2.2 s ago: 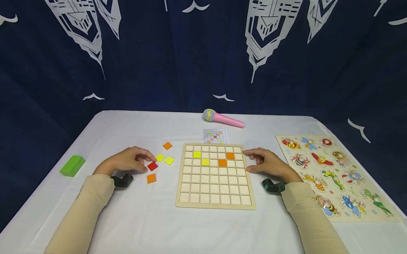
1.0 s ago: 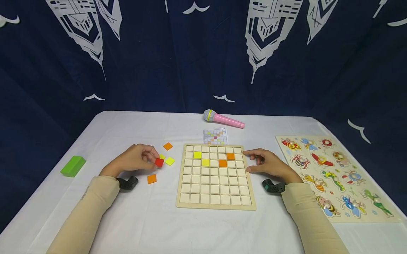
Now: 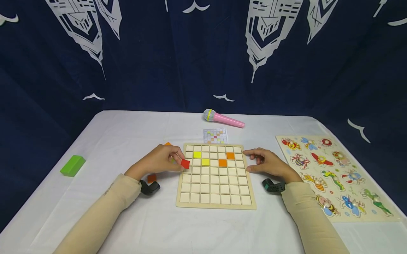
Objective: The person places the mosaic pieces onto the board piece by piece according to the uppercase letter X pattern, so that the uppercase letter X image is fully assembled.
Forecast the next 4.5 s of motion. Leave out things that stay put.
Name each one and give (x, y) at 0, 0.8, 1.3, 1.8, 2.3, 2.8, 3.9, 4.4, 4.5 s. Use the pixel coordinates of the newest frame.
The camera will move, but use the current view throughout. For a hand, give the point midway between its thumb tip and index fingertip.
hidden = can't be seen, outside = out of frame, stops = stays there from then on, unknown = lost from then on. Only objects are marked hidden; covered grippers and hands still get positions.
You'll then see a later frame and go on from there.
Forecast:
red square mosaic tile: (185, 164) (205, 165) (213, 169) stops
left hand: (187, 166) (208, 167) (216, 170) (218, 170) (217, 171) (216, 171) (182, 142) (170, 140) (170, 140)

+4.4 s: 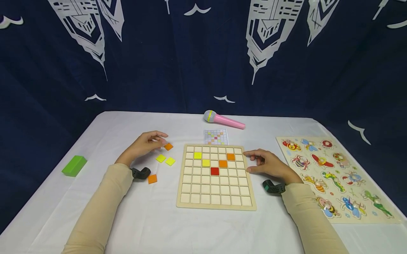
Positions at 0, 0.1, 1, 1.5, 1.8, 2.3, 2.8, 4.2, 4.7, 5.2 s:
orange square mosaic tile: (169, 147) (169, 147) (168, 148) (168, 144) (165, 139) (168, 135) (182, 143) (205, 178) stops
left hand: (171, 140) (170, 141) (171, 147) (170, 145) (168, 141) (171, 137) (184, 144) (207, 180) (207, 180) (204, 175)

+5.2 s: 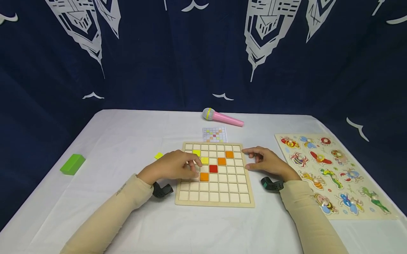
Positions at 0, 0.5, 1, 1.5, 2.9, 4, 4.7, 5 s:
yellow square mosaic tile: (158, 155) (158, 155) (158, 155) (158, 155) (160, 153) (188, 160) (207, 167) (216, 170)
left hand: (202, 173) (180, 165) (166, 155) (164, 156) (165, 155) (191, 162) (211, 168) (220, 171)

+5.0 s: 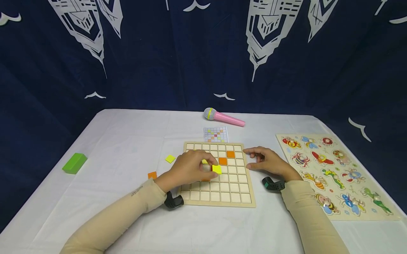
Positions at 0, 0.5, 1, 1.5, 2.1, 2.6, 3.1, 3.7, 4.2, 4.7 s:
yellow square mosaic tile: (217, 169) (223, 177) stops
left hand: (221, 171) (228, 179) (227, 178) (228, 178) (226, 182) (203, 172) (179, 156) (168, 155) (157, 170) (158, 175)

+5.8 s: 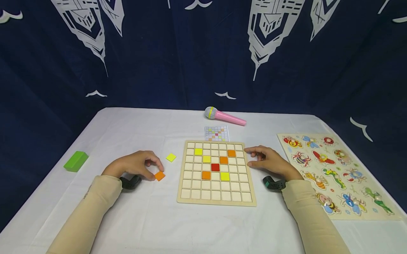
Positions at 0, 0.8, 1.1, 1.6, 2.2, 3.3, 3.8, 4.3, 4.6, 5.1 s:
orange square mosaic tile: (160, 176) (172, 167) (180, 169) (190, 176) (196, 183) stops
left hand: (162, 177) (174, 170) (181, 172) (192, 179) (197, 186) (198, 180) (184, 158) (173, 153) (173, 156) (174, 158)

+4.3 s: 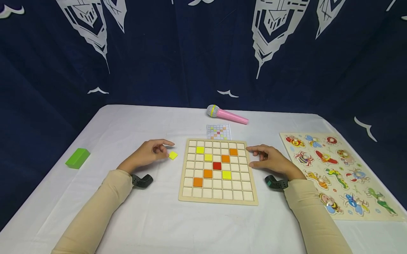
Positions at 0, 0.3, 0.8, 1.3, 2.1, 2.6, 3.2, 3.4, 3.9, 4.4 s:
yellow square mosaic tile: (173, 155) (173, 155) (174, 156) (174, 152) (187, 156) (202, 160) (224, 170) (230, 173) (239, 182) (239, 184)
left hand: (175, 151) (175, 154) (175, 156) (176, 154) (189, 157) (203, 163) (226, 173) (231, 175) (241, 183) (239, 185)

